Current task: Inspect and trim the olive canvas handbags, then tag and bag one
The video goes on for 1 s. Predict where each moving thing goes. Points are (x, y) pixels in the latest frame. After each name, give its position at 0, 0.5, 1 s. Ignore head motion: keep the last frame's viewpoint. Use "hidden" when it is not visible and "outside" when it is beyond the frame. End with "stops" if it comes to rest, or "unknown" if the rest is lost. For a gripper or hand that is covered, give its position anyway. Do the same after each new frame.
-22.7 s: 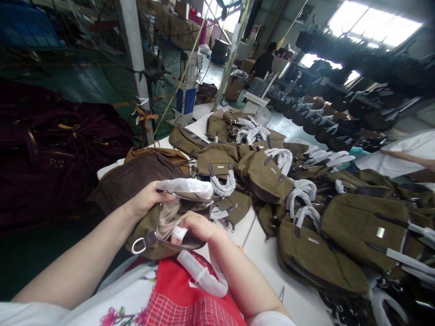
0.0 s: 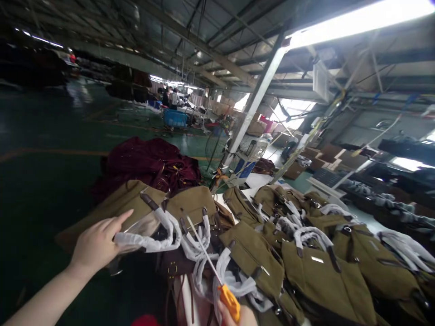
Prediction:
olive canvas handbag with wrapped handles: (114, 216) (158, 200) (186, 190)

